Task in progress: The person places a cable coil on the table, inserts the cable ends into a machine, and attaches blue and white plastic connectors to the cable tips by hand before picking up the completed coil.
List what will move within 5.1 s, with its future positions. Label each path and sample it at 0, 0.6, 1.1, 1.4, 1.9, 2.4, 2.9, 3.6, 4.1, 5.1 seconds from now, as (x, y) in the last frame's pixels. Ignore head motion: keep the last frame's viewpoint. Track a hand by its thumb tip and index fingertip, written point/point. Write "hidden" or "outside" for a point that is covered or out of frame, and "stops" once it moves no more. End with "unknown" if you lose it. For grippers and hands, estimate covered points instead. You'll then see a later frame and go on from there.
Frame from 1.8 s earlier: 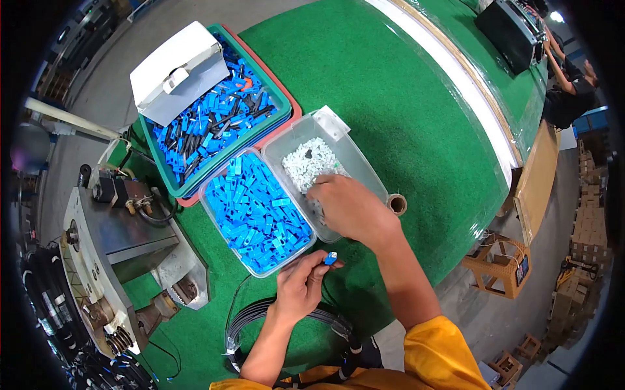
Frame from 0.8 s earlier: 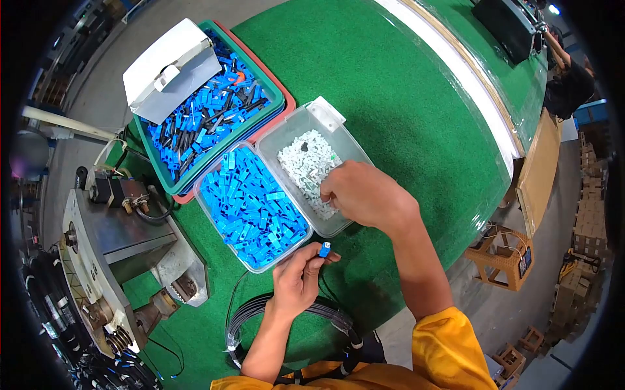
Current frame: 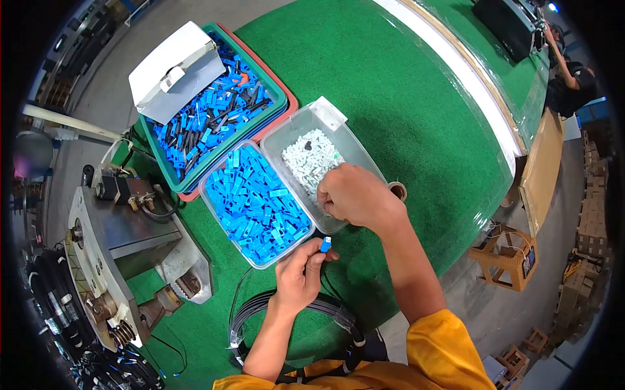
black cable coil with blue connectors: (295, 334) (294, 334) (296, 334) (295, 336) (293, 338) (291, 338) (292, 339) (294, 340) (296, 341) (290, 367)
left hand: (321, 251)/(324, 244) (322, 251)/(323, 243) (322, 250)/(323, 243) (321, 250)/(323, 243) (323, 258)/(321, 252) (325, 259)/(322, 250) (324, 259)/(324, 251) (325, 259)/(323, 249) (328, 264)/(328, 253) (283, 297)/(279, 283)
right hand: (334, 200)/(328, 198) (339, 204)/(332, 200) (333, 208)/(331, 201) (329, 210)/(331, 202) (335, 248)/(330, 236) (336, 252)/(330, 244) (342, 250)/(337, 242) (333, 257)/(332, 240) (335, 260)/(333, 240) (326, 305)/(331, 285)

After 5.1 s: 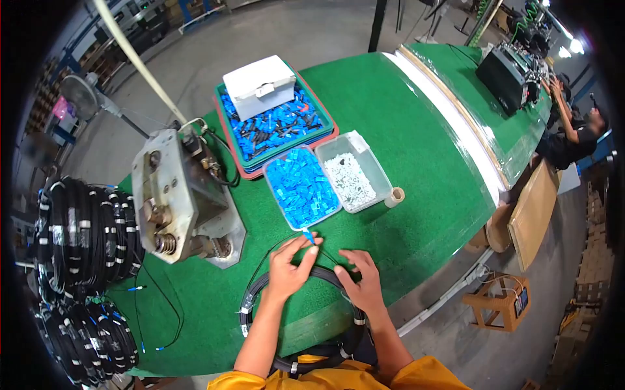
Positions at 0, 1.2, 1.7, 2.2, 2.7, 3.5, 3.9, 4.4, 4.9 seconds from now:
black cable coil with blue connectors: (303, 318) (218, 326) (206, 330) (203, 303) (202, 294) (214, 279) (211, 282) (210, 283) (208, 287)
left hand: (312, 249)/(312, 236) (149, 320)/(161, 314) (136, 325)/(152, 320) (130, 297)/(142, 291) (152, 305)/(160, 292) (187, 302)/(174, 295) (174, 290)/(176, 294) (154, 302)/(173, 293) (188, 304)/(154, 298)
right hand: (341, 267)/(347, 251) (264, 294)/(261, 278) (254, 266)/(260, 262) (237, 225)/(244, 230) (229, 244)/(241, 232) (261, 268)/(278, 236) (239, 251)/(253, 223) (250, 244)/(248, 222) (273, 241)/(249, 222)

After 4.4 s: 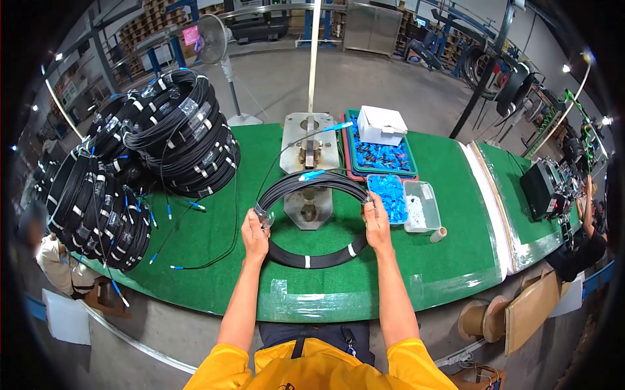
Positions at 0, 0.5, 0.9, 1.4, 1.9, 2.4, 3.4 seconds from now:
left hand: (248, 210)/(264, 216) (276, 229)/(251, 208) (273, 209)/(259, 203) (251, 202)/(266, 206) (230, 212)/(257, 208) (246, 236)/(272, 235) (266, 248)/(265, 239)
right hand: (366, 203)/(363, 194) (387, 203)/(364, 194) (382, 201)/(365, 195) (381, 200)/(364, 197) (393, 206)/(371, 196) (383, 221)/(366, 215) (369, 239)/(365, 230)

